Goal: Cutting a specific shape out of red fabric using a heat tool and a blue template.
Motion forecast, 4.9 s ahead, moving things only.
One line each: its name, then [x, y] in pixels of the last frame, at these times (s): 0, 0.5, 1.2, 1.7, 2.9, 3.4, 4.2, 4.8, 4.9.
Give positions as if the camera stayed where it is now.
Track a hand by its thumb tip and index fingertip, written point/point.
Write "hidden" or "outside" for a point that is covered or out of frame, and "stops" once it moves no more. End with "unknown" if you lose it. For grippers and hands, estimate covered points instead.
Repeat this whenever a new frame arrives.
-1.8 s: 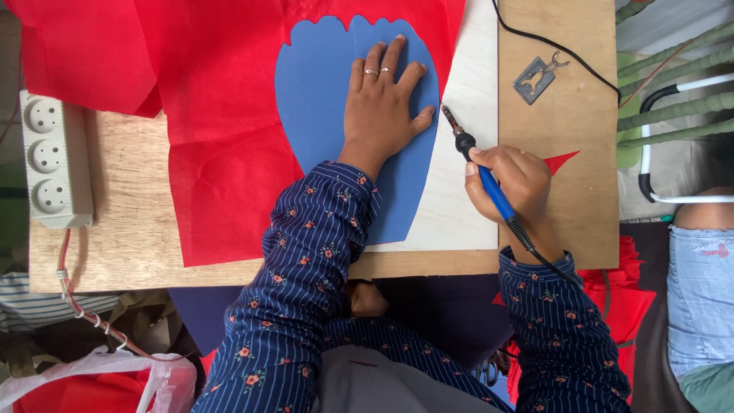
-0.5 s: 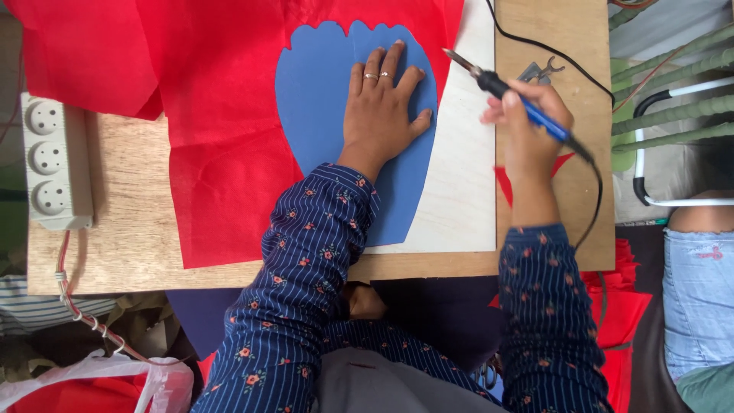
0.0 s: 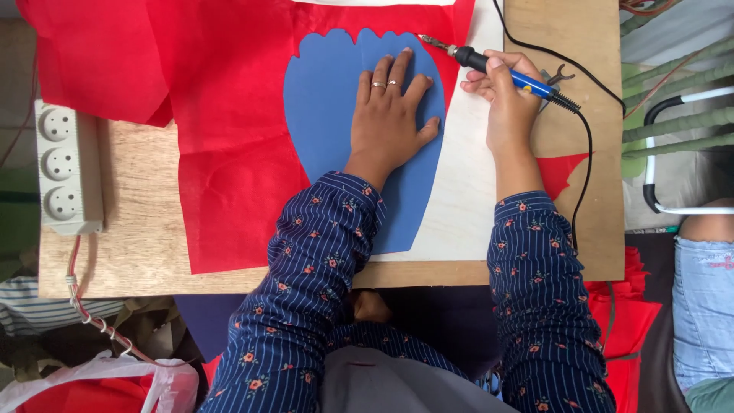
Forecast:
blue and black soldering iron: [505, 73] [506, 79] [526, 90] [526, 107] [514, 173] [516, 183] [512, 168] [517, 180] [530, 161]
right hand: [492, 56]/[485, 54] [494, 60]/[486, 59] [511, 75]/[502, 77] [508, 90]/[504, 93] [492, 153]/[494, 150] [496, 167]/[496, 162] [490, 150]/[496, 144] [493, 165]/[493, 160] [508, 145]/[511, 136]

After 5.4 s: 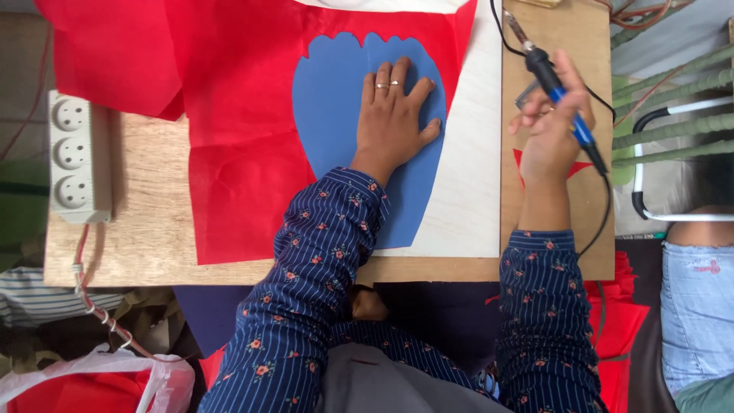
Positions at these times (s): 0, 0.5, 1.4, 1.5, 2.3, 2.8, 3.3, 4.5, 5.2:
blue and black soldering iron: [555, 89] [657, 69] [658, 86] [635, 75] [508, 11] [454, 24] [456, 29] [449, 29] [445, 35]
left hand: [437, 122]/[426, 89] [419, 115]/[412, 80] [422, 116]/[382, 71] stops
right hand: [581, 96]/[559, 55] [670, 62]/[672, 14] [658, 76]/[633, 60] [721, 82]/[694, 64] [479, 6]/outside [440, 9]/[429, 14] [434, 14]/[427, 20] [424, 17]/[420, 22] [418, 19]/[415, 29]

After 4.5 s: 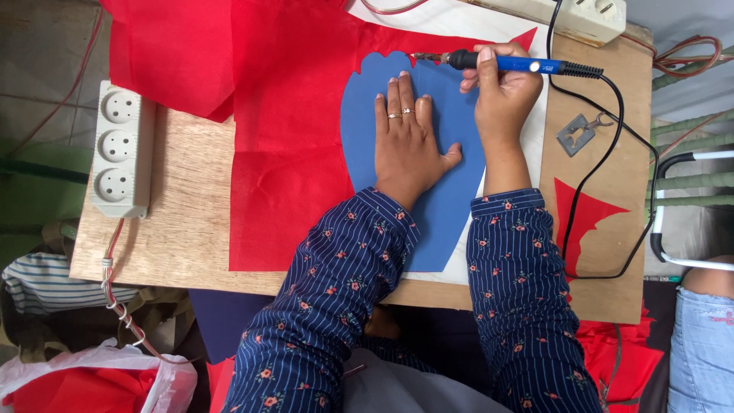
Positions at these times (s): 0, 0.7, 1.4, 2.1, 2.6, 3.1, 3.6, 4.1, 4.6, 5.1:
blue and black soldering iron: [508, 63] [506, 69] [505, 68] [483, 4] outside outside outside outside outside outside
left hand: [462, 143]/[424, 96] [462, 143]/[425, 97] [462, 145]/[424, 97] [464, 142]/[427, 83] stops
right hand: [485, 48]/[478, 52] [481, 51]/[474, 59] [478, 52]/[472, 62] outside/[467, 21] outside/[478, 25] outside outside outside outside outside

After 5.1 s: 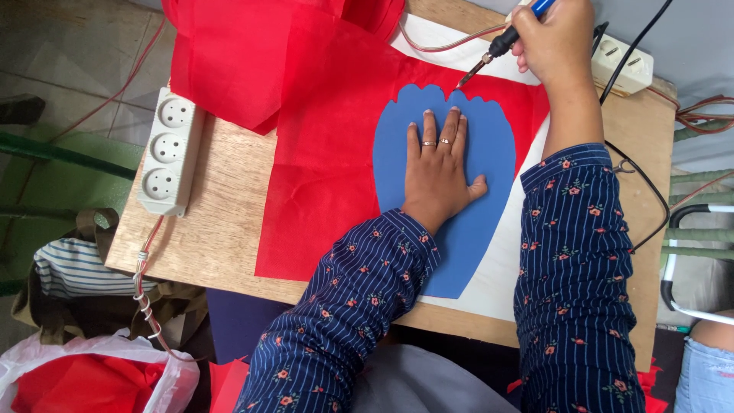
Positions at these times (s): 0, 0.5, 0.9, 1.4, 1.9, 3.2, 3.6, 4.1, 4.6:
blue and black soldering iron: [530, 16] [542, 22] [550, 28] [576, 49] [569, 72] [567, 78] [572, 86] [579, 88] [577, 76]
right hand: [521, 12]/[517, 26] [531, 16]/[528, 43] [541, 23]/[531, 39] [550, 38]/[543, 52] [541, 62]/[530, 75] [544, 66]/[532, 77] [547, 74]/[536, 85] [552, 77]/[540, 89] [546, 67]/[537, 80]

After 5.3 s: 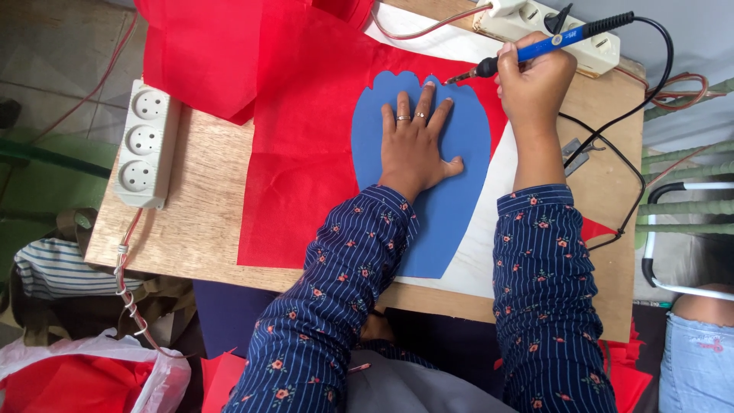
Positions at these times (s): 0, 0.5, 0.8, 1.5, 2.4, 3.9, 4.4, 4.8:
blue and black soldering iron: [537, 48] [534, 37] [535, 33] [548, 37] [547, 49] [558, 48] [566, 48] [573, 61]
left hand: [465, 159]/[448, 97] [465, 159]/[448, 96] [466, 158]/[449, 97] [465, 158]/[448, 97] [466, 159]/[457, 102] [468, 144]/[459, 96] stops
right hand: [507, 41]/[503, 63] [510, 28]/[507, 51] [514, 24]/[508, 43] [527, 27]/[521, 47] [518, 41]/[519, 57] [530, 39]/[528, 62] [537, 39]/[532, 57] [549, 50]/[540, 66]

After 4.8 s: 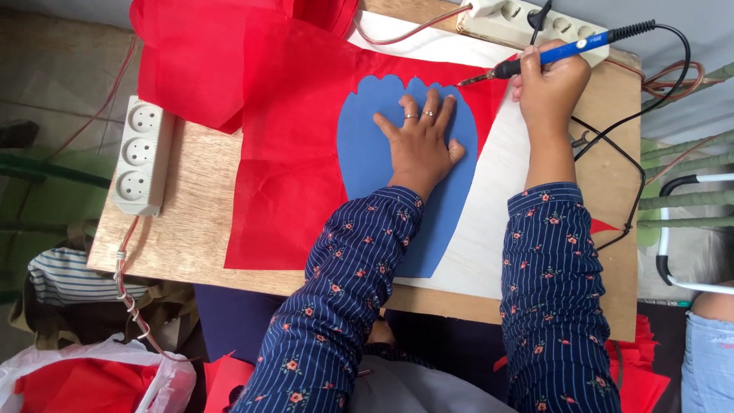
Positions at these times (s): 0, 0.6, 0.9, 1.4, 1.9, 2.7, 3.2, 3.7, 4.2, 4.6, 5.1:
blue and black soldering iron: [554, 55] [570, 62] [554, 55] [466, 27] [407, 20] [392, 12] [378, 10] [374, 9] outside outside outside
left hand: [456, 138]/[448, 95] [447, 137]/[439, 98] [431, 140]/[420, 120] [439, 142]/[404, 114] [428, 143]/[408, 117] stops
right hand: [529, 46]/[521, 63] [546, 48]/[538, 62] [533, 39]/[522, 48] [440, 19]/[433, 36] [382, 20]/[392, 44] outside/[392, 19] outside/[384, 21] outside/[378, 17] outside/[374, 9] outside/[368, 1] outside/[369, 4]

